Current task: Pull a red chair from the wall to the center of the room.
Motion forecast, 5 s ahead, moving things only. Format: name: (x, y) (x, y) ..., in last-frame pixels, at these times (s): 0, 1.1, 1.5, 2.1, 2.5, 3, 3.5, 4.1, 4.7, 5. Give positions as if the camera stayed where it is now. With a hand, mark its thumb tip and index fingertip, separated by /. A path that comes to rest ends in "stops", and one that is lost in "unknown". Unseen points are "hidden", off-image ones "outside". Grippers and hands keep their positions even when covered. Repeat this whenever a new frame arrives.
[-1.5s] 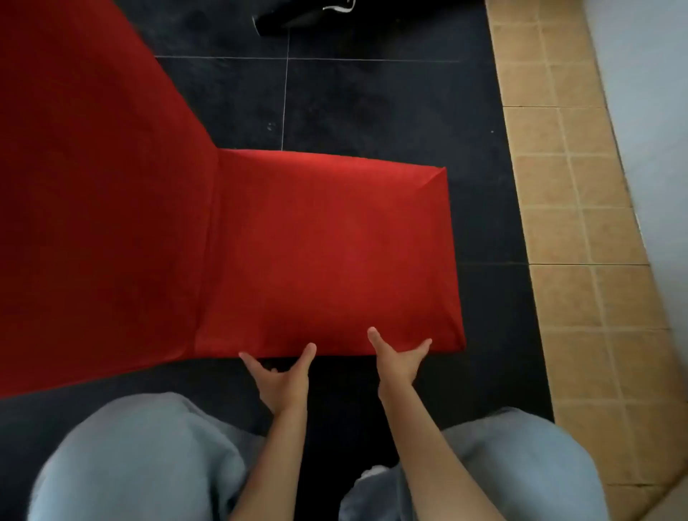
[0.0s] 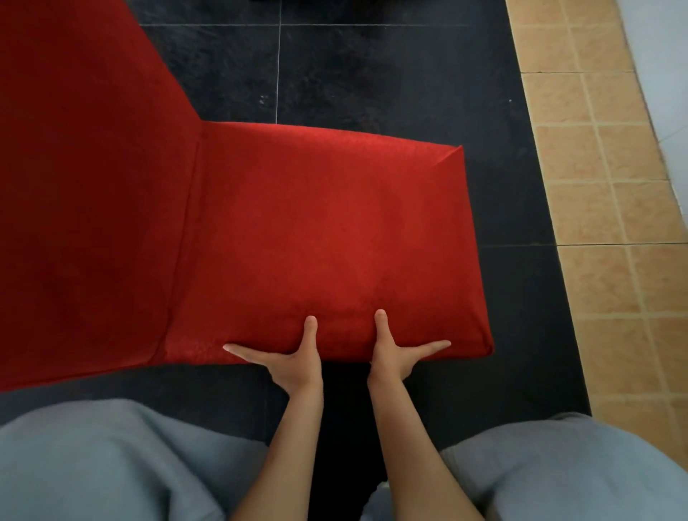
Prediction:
red covered chair: (210, 242) (84, 48) outside outside outside outside outside outside outside outside
left hand: (312, 313)/(224, 346) (288, 138)/(125, 128) outside outside outside outside outside (440, 20)/outside outside outside
right hand: (375, 307)/(445, 343) (382, 177)/(508, 199) (397, 17)/(523, 51) outside outside outside outside (538, 44)/outside (547, 13)/outside (542, 14)/outside

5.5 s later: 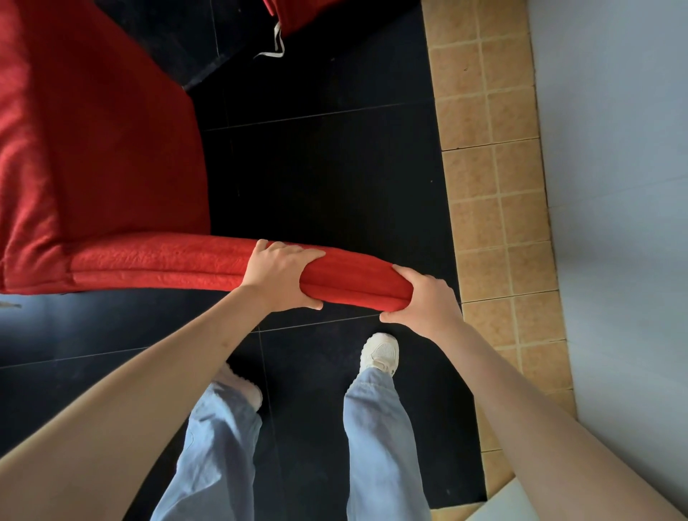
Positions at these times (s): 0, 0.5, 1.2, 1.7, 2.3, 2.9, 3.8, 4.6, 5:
red covered chair: (145, 245) (138, 242) (114, 202) (99, 194) (79, 161) (61, 169) (49, 147) (10, 137) outside
left hand: (324, 304)/(323, 246) (303, 312)/(304, 254) (93, 317)/(127, 236) outside unknown
right hand: (375, 313)/(394, 259) (363, 320)/(382, 277) (218, 344)/(275, 317) (70, 337)/(115, 344) unknown

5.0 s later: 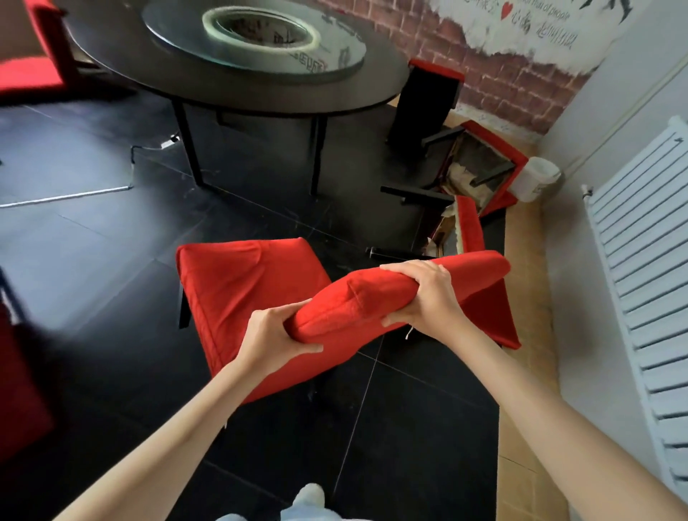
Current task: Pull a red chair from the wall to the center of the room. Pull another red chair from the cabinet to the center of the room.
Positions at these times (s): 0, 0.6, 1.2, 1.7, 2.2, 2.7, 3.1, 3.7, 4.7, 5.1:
red covered chair: (296, 317) (286, 323) (279, 329) (269, 340) (285, 334) (279, 345) stops
left hand: (322, 353)/(311, 302) (261, 387)/(233, 328) (240, 419)/(201, 376) (208, 469)/(170, 433) outside/(107, 484) outside outside outside outside outside
right hand: (374, 323)/(379, 267) (311, 349)/(300, 273) (292, 370)/(284, 305) (272, 429)/(268, 362) (255, 441)/(253, 369) outside/(60, 433) outside outside outside outside

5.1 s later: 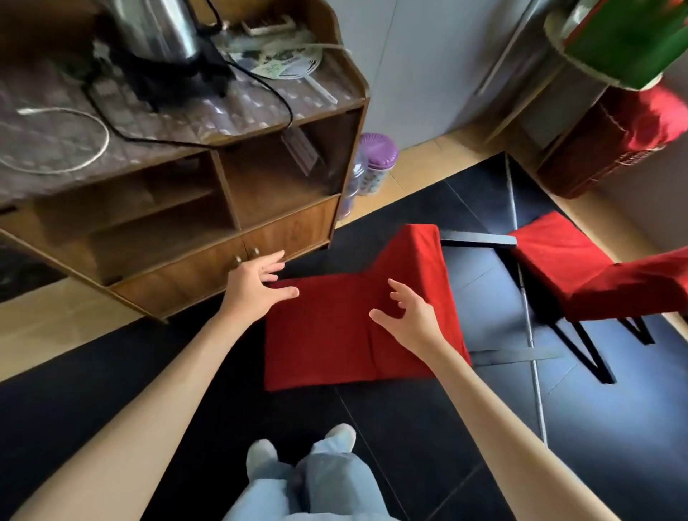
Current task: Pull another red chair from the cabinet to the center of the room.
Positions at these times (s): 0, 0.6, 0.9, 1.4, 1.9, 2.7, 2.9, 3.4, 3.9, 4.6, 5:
red covered chair: (365, 320) (365, 320) (365, 320) (365, 320) (365, 320) (370, 330) (369, 329) (370, 327) (370, 327) (385, 339) (390, 343)
left hand: (298, 294)/(281, 253) (311, 375)/(282, 341) (336, 398)/(306, 368) (334, 391)/(309, 376) (321, 382)/(297, 377) (312, 369)/(282, 389) (311, 366)/(282, 389) (312, 365)/(282, 388) (310, 365)/(281, 388) (332, 388)/(303, 420) (341, 399)/(312, 436)
right hand: (370, 310)/(389, 277) (375, 363)/(383, 330) (380, 384)/(387, 350) (355, 386)/(365, 365) (352, 379)/(368, 367) (341, 363)/(375, 370) (340, 363)/(375, 374) (341, 359)/(375, 377) (342, 360)/(375, 376) (365, 376)/(402, 387) (375, 381)/(415, 388)

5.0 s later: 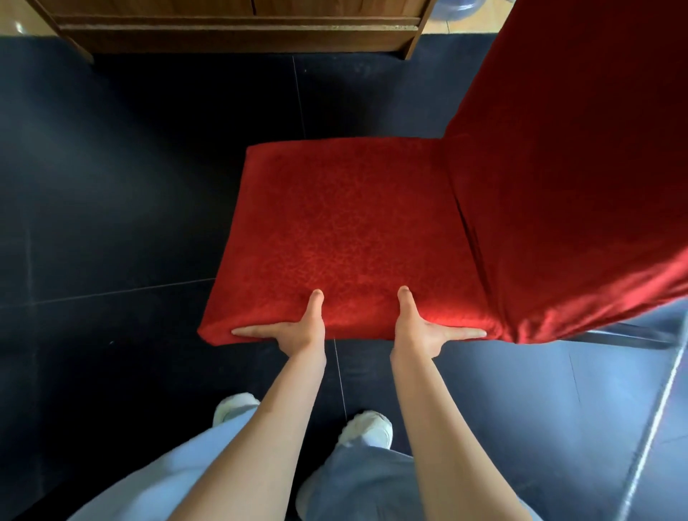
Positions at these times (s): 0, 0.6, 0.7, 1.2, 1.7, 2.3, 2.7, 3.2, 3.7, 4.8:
red covered chair: (462, 231) (444, 287) (439, 292) (418, 328) (412, 328) (422, 286) (423, 250) (425, 233) (438, 218) (436, 207)
left hand: (320, 289)/(237, 331) (274, 357)/(173, 428) (263, 360)/(156, 433) (208, 402)/(56, 493) (184, 383)/(5, 469) (184, 302)/outside (197, 240)/(2, 256) (200, 204)/(16, 217) (187, 194)/(15, 190) (78, 279)/(76, 180)
right hand: (401, 287)/(480, 335) (375, 356)/(476, 410) (369, 358)/(472, 416) (330, 394)/(453, 462) (316, 377)/(447, 451) (326, 287)/(465, 329) (332, 231)/(458, 247) (332, 193)/(456, 213) (331, 189)/(450, 185) (165, 265)/(209, 167)

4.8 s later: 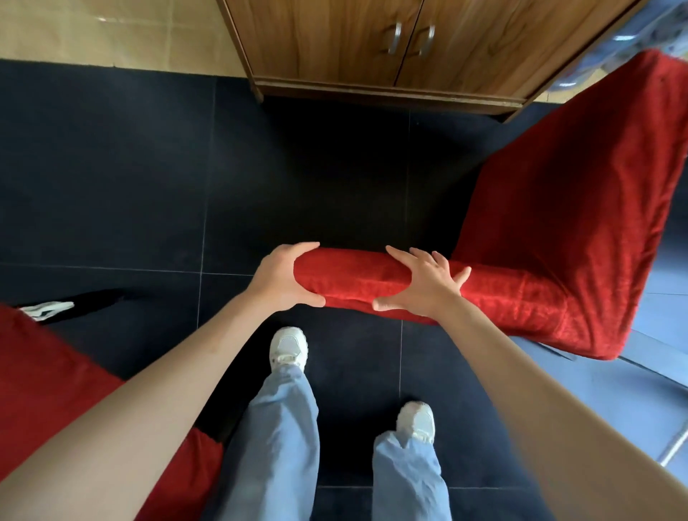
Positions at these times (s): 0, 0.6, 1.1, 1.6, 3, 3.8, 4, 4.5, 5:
red covered chair: (516, 279) (504, 274) (504, 276) (534, 275) outside outside outside outside outside
left hand: (323, 301)/(318, 241) (325, 304)/(322, 242) (318, 302)/(321, 240) (326, 283)/(338, 228) (677, 385)/outside unknown
right hand: (369, 303)/(388, 242) (378, 318)/(382, 241) (377, 308)/(386, 246) (393, 292)/(405, 240) (674, 388)/outside outside outside outside outside

